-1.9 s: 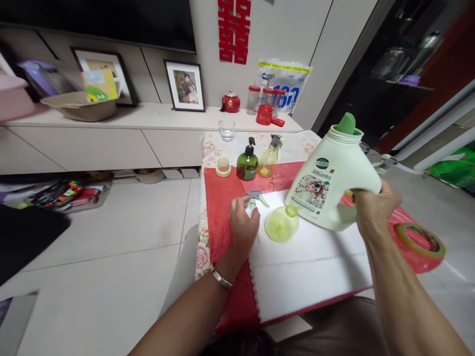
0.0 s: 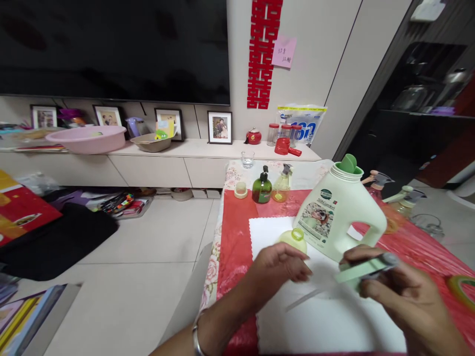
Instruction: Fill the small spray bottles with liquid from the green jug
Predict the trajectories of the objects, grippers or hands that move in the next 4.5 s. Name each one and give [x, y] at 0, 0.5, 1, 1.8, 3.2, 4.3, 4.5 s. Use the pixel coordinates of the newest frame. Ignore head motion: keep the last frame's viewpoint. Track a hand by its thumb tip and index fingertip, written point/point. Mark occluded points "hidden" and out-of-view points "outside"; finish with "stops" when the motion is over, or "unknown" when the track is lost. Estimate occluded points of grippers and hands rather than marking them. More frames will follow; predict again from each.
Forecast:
yellow translucent spray bottle: [293, 242] [294, 247] [302, 259] [305, 266] [303, 265] [308, 268] [306, 270]
grey and green spray head: [367, 268] [445, 258] [424, 269] [327, 244] [313, 239] stops
left hand: [309, 263]/[305, 261] [302, 266]/[285, 224] [306, 275]/[300, 237] [318, 291]/[307, 250] [319, 286]/[297, 240] [310, 259]/[310, 240] [310, 257]/[307, 241]
right hand: [356, 278]/[352, 256] [402, 261]/[424, 254] [392, 273]/[417, 256] [323, 254]/[329, 246] [312, 257]/[309, 242] [312, 256]/[311, 247] [314, 256]/[310, 246]

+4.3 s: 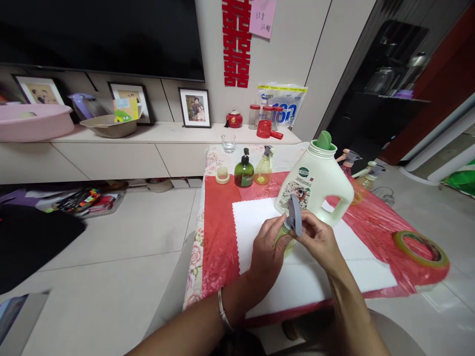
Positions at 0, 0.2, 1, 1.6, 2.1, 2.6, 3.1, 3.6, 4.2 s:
grey and green spray head: [294, 217] [292, 217] [290, 216] [289, 219] [292, 220] [291, 222] [287, 224] stops
left hand: [289, 233]/[289, 217] [288, 231]/[286, 218] [282, 227]/[283, 221] [286, 232]/[281, 220] [288, 231]/[281, 219] [282, 228]/[278, 218] [281, 226]/[281, 220] [287, 235]/[280, 221] [282, 229]/[279, 222]

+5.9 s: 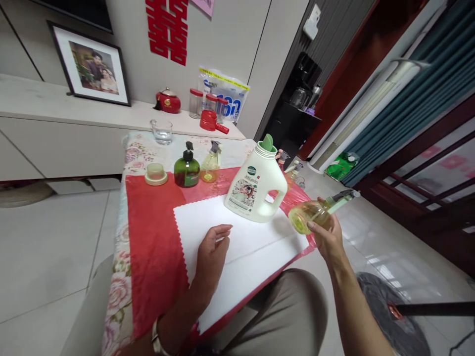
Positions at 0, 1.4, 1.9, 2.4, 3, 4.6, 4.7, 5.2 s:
yellow translucent spray bottle: [309, 217] [297, 197] stops
grey and green spray head: [341, 199] [306, 183] stops
yellow translucent spray bottle: [210, 168] [210, 168] [210, 168] [210, 168] [214, 172] [217, 226] [226, 229] [237, 245]
grey and green spray head: [216, 148] [216, 148] [216, 148] [216, 148] [214, 145] [212, 191] [214, 194] [222, 208]
left hand: [229, 237]/[229, 228] [239, 248]/[251, 242] [228, 239]/[235, 230] [210, 164]/[207, 140] [217, 156]/[214, 143] [218, 193]/[221, 192] [219, 193]/[221, 193] [226, 235]/[228, 196]

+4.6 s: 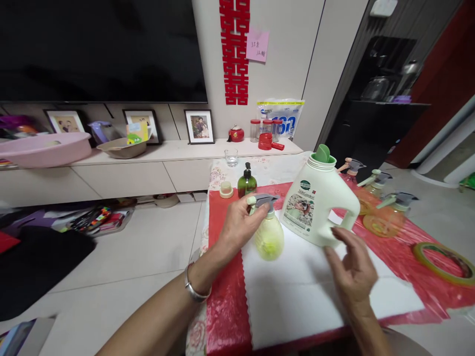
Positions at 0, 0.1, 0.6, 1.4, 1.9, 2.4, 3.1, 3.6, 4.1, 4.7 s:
yellow translucent spray bottle: [269, 237] [277, 242] [290, 263] [289, 247] [288, 241] [291, 245] [306, 245] [322, 239] [313, 234] [292, 239]
grey and green spray head: [263, 203] [264, 205] [267, 217] [264, 208] [258, 205] [254, 205] [215, 190] [240, 204] [235, 209] [235, 209]
left hand: [268, 205]/[272, 205] [269, 205]/[271, 205] [272, 244]/[276, 208] [277, 218]/[261, 198] [270, 214]/[256, 199] [267, 214]/[255, 201] [225, 189]/[220, 187] [250, 206]/[243, 204] unknown
right hand: [325, 246]/[336, 228] [293, 256]/[306, 224] [306, 285]/[284, 234] [284, 271]/[294, 229] [300, 261]/[297, 229] [295, 267]/[298, 228] [313, 266]/[312, 230] [339, 260]/[327, 227] [334, 256]/[317, 227] [309, 262]/[302, 235]

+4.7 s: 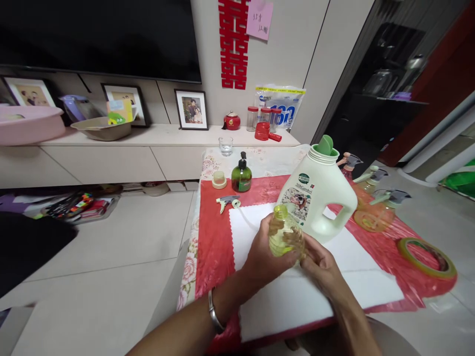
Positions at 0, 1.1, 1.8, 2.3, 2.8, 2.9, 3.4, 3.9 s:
pale green detergent jug: [316, 193] [318, 194] [318, 193] [342, 208] [374, 248] [381, 260] [391, 261] [394, 258]
left hand: [298, 253]/[281, 217] [290, 247]/[276, 214] [288, 248]/[274, 215] [288, 251]/[274, 216] [286, 249]/[271, 215] stops
right hand: [302, 258]/[296, 230] [337, 201]/[338, 200] [341, 197]/[340, 200] [376, 211]/[386, 206] [425, 239]/[420, 230] [436, 252]/[422, 232] [441, 258]/[428, 232] [437, 253]/[428, 225]

